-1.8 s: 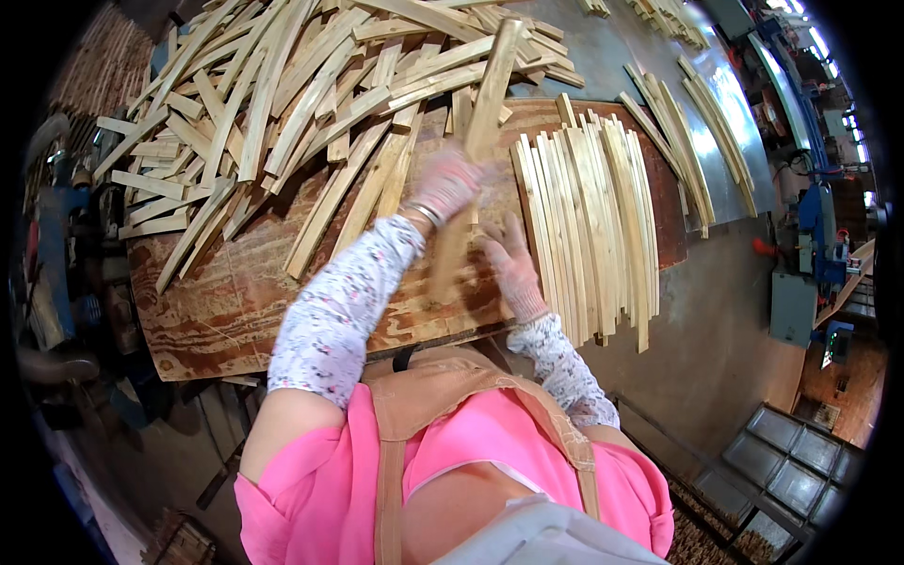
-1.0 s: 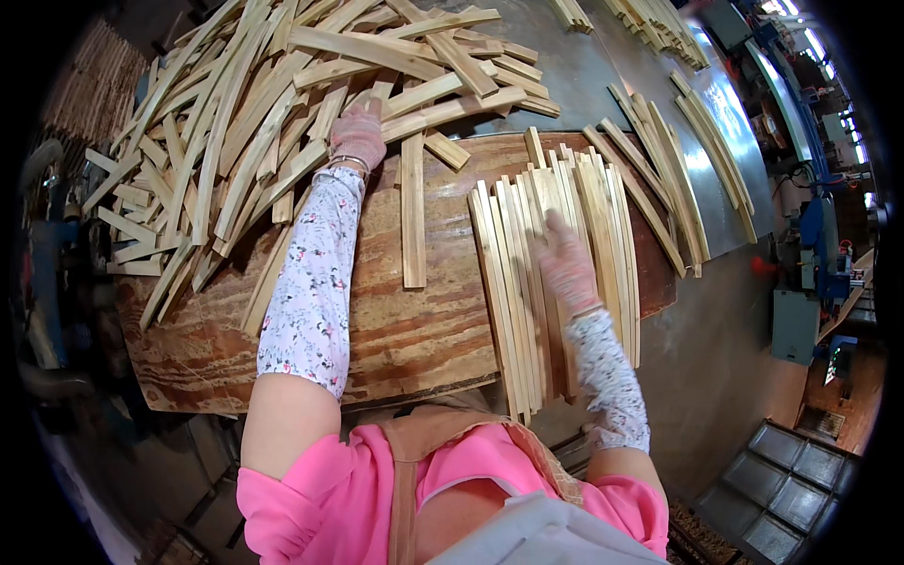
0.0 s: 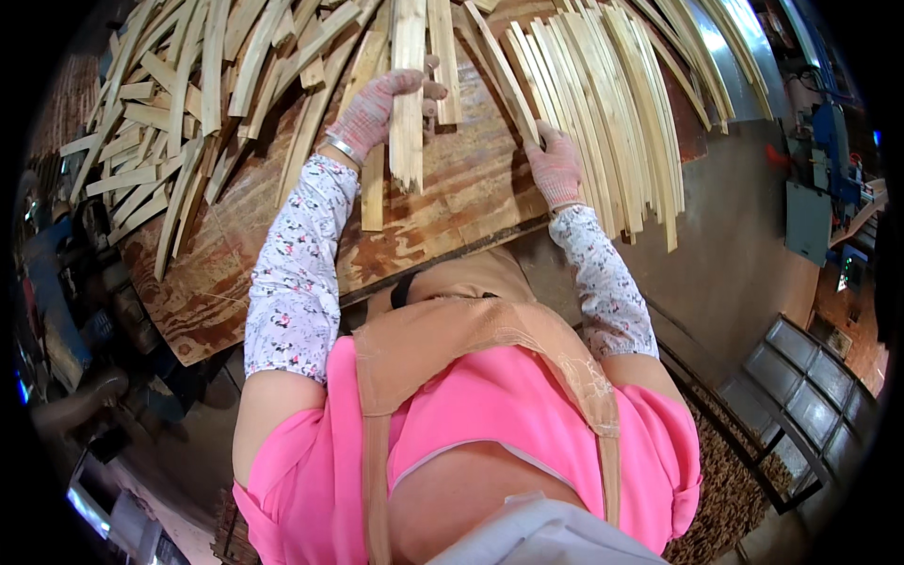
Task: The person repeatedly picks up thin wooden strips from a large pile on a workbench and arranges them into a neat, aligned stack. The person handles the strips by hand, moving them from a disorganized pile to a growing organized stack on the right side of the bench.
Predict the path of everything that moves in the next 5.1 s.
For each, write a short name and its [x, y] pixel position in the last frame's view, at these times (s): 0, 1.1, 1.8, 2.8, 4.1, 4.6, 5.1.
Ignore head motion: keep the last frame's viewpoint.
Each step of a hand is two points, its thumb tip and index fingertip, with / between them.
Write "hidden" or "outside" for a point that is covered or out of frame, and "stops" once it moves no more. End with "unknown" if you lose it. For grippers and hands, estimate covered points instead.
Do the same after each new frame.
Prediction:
wooden strip with jagged end: [408, 78] [288, 276] [260, 344] [242, 341] [242, 341] hidden hidden
pale wooden strip: [374, 153] [374, 153] [374, 153] [357, 202] [249, 354] [263, 336] hidden
long tan wooden strip: hidden hidden hidden [329, 182] [329, 182] [329, 182] [321, 160]
left hand: [414, 76]/[435, 69] [283, 269]/[287, 258] [245, 352]/[253, 348] [328, 344]/[325, 336] [253, 356]/[263, 352] [261, 336]/[266, 341] [340, 272]/[323, 255]
right hand: [526, 142]/[541, 119] [504, 197]/[473, 179] [545, 142]/[543, 132] [385, 204]/[385, 191] [277, 313]/[285, 301] [316, 300]/[315, 279] [389, 159]/[423, 122]

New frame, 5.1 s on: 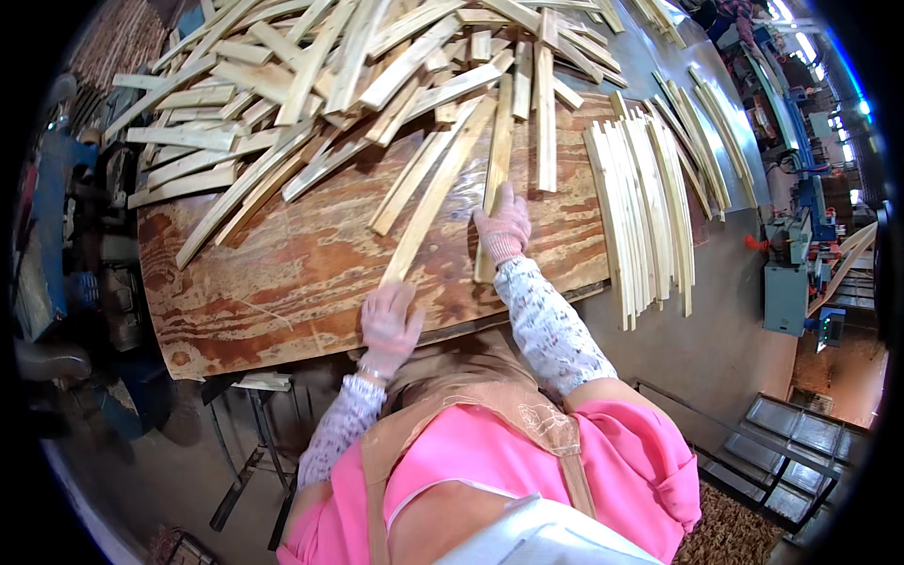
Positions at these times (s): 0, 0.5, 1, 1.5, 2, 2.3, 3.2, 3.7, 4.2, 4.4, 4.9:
flat tan wooden strip: [545, 116] [545, 116] [545, 116] [545, 116] [545, 116] [545, 116] [549, 111] [582, 177] [593, 169] hidden hidden
knotty yellowish wooden strip: [496, 177] [575, 229] [618, 182] [670, 201] [670, 201] [670, 201] hidden hidden hidden hidden hidden
long tan wooden strip: [439, 191] [496, 209] [545, 202] [633, 189] [678, 184] [688, 203] hidden hidden hidden hidden hidden
pale wooden strip: [418, 167] [418, 167] [418, 167] [469, 114] [445, 155] [524, 163] [601, 212] [596, 184] hidden hidden hidden
pinkish wooden strip: hidden hidden hidden [551, 27] [551, 27] [551, 27] [551, 27] [551, 27] [591, 86] [586, 123] [572, 184]
left hand: [416, 309]/[405, 286] [461, 271]/[461, 254] [511, 257]/[505, 228] [456, 182]/[439, 151] [418, 245]/[394, 227] [492, 260]/[463, 237] [551, 170]/[536, 170] [575, 112]/[563, 84] [569, 140]/[566, 145] [559, 121]/[549, 102] [491, 46]/[499, 32]
right hand: [479, 213]/[513, 187] [585, 282]/[567, 258] [593, 234]/[610, 211] [634, 239]/[646, 219] [667, 206]/[682, 196] [576, 200]/[569, 180] [584, 169]/[582, 159] [587, 241]/[593, 219] [581, 150]/[578, 147] [575, 151]/[567, 153] [590, 261]/[597, 242]

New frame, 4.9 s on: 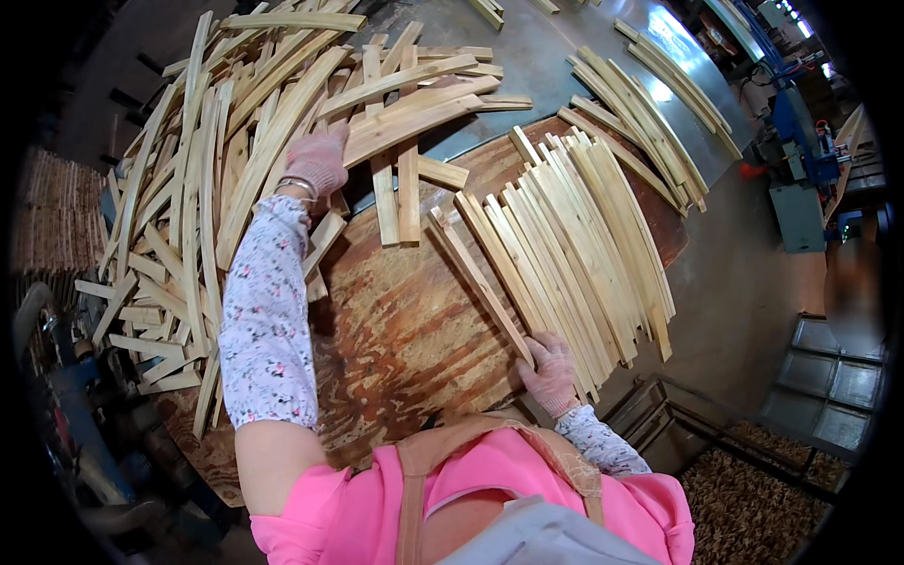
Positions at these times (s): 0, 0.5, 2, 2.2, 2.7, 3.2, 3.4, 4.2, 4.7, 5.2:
pinkish wooden strip: [480, 287] [505, 300] hidden hidden hidden hidden hidden hidden hidden hidden
pale wooden strip: [417, 107] [380, 258] [479, 285] hidden hidden hidden hidden hidden hidden hidden
pale wooden strip: hidden [362, 254] [410, 189] [461, 229] [481, 295] [485, 305] hidden hidden hidden hidden
long whitish wooden strip: [398, 133] [345, 293] [295, 331] [329, 352] [329, 352] [329, 352] [329, 352] [333, 349] [466, 316] [466, 296]
whitish wooden strip: [380, 155] [380, 155] [380, 155] [380, 155] [379, 149] [436, 308] [444, 285] [483, 302] hidden hidden
orange-tan wooden strip: [408, 155] [408, 155] [408, 155] [408, 155] [405, 151] [404, 314] [383, 327] [464, 318] hidden hidden
pale wooden strip: hidden hidden hidden hidden hidden hidden hidden hidden [275, 240] [294, 226]
left hand: [333, 168]/[339, 138] [356, 336]/[379, 307] [393, 265]/[387, 254] [446, 324]/[440, 312] [408, 225]/[378, 188] [431, 399]/[436, 378] [416, 391]/[428, 383] [331, 365]/[322, 355] [331, 292]/[312, 270] [307, 319]/[286, 294]
right hand: [523, 359]/[527, 336] [465, 306]/[462, 286] [483, 317]/[492, 293] [450, 271]/[448, 263] [514, 359]/[524, 336] [438, 300]/[436, 293] [477, 335]/[487, 319] [499, 344]/[512, 324] [461, 326]/[476, 304] [479, 324]/[486, 297]

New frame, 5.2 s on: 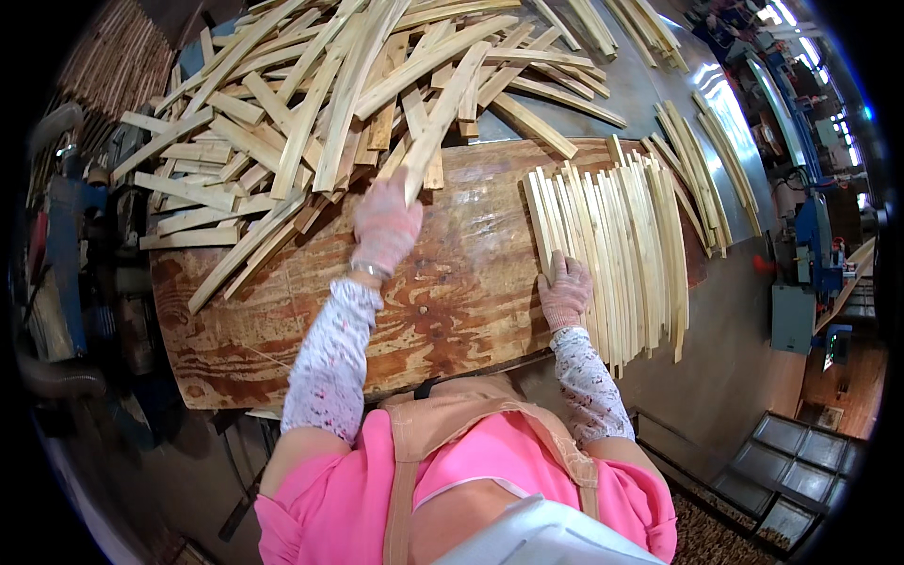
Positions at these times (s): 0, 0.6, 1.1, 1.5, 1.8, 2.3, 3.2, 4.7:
pale wooden strip: [445, 120] [537, 242] [531, 275] hidden hidden hidden hidden hidden
pale wooden strip: hidden [515, 195] [500, 202] [584, 174] [660, 218] [660, 236] [654, 226] hidden
thin wooden strip: hidden hidden hidden hidden hidden hidden [484, 88] [527, 218]
left hand: [416, 205]/[402, 176] [504, 179]/[497, 146] [519, 251]/[491, 219] [565, 271]/[554, 234] [616, 297]/[617, 277] [626, 281]/[632, 278] [514, 157]/[508, 130] [460, 292]/[480, 289]
right hand: [543, 277]/[559, 253] [546, 237]/[544, 232] [599, 249]/[605, 241] [587, 243]/[599, 222] [665, 250]/[659, 251] [669, 267]/[673, 253] [657, 263]/[678, 246] [531, 279]/[546, 259]

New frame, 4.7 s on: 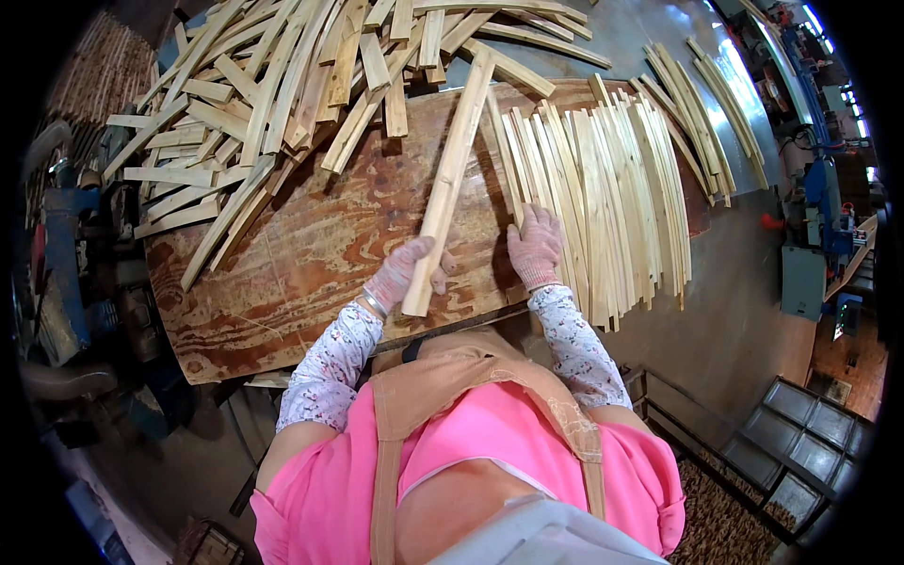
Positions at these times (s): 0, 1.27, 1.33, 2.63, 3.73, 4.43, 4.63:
knotty wooden strip: [449, 181] [501, 121] [481, 162] [249, 383] hidden hidden hidden
thin wooden strip: hidden hidden hidden hidden [383, 123] [502, 174] [497, 176]
long tan wooden strip: hidden hidden hidden hidden [377, 245] [429, 226] [432, 227]
wide yellowish wooden strip: hidden hidden hidden hidden [296, 162] [401, 166] [401, 167]
left hand: [429, 239]/[455, 237] [524, 258]/[506, 229] [512, 262]/[485, 230] [280, 389]/[279, 387] [378, 271]/[366, 234] [429, 220]/[422, 208] [432, 214]/[423, 206]
right hand: [513, 226]/[528, 204] [499, 193]/[497, 167] [472, 209]/[465, 173] [275, 261]/[262, 233] [328, 90]/[353, 89] [513, 232]/[525, 217] [504, 234]/[517, 213]

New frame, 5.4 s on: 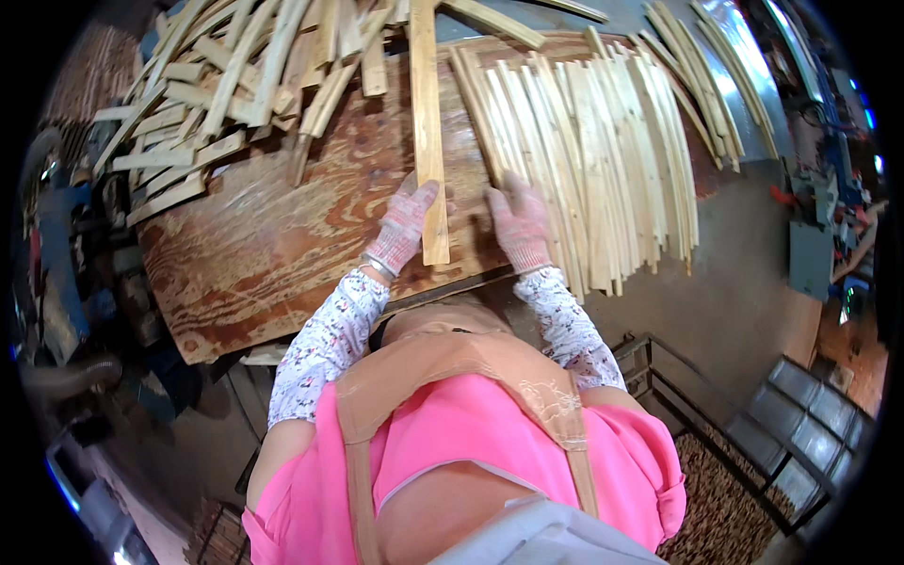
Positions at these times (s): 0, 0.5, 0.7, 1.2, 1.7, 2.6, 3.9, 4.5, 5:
long tan wooden strip: [482, 134] [482, 157] [482, 157] hidden hidden hidden hidden hidden hidden
wide yellowish wooden strip: [428, 130] [584, 144] stops
flat tan wooden strip: [373, 49] [373, 49] [373, 49] [469, 160] [531, 121] [638, 112] hidden hidden hidden
pale wooden strip: hidden hidden hidden hidden hidden [286, 60] [282, 76] [469, 144] [454, 160]
long whitish wooden strip: hidden hidden hidden hidden hidden hidden [263, 24] [265, 26] [321, 105]
left hand: [438, 191]/[437, 179] [390, 148]/[372, 119] [407, 131]/[390, 114] [472, 179]/[465, 177] [466, 140]/[472, 108] [322, 119]/[311, 100] [310, 131]/[312, 122] [269, 87]/[233, 78] [329, 170]/[335, 159]
right hand: [483, 198]/[503, 168] [580, 199]/[608, 173] [590, 198]/[612, 176] [542, 195]/[553, 169] [553, 142]/[553, 130] [621, 135]/[641, 116] [510, 231]/[526, 207] [501, 220]/[516, 192] [334, 124]/[344, 117]

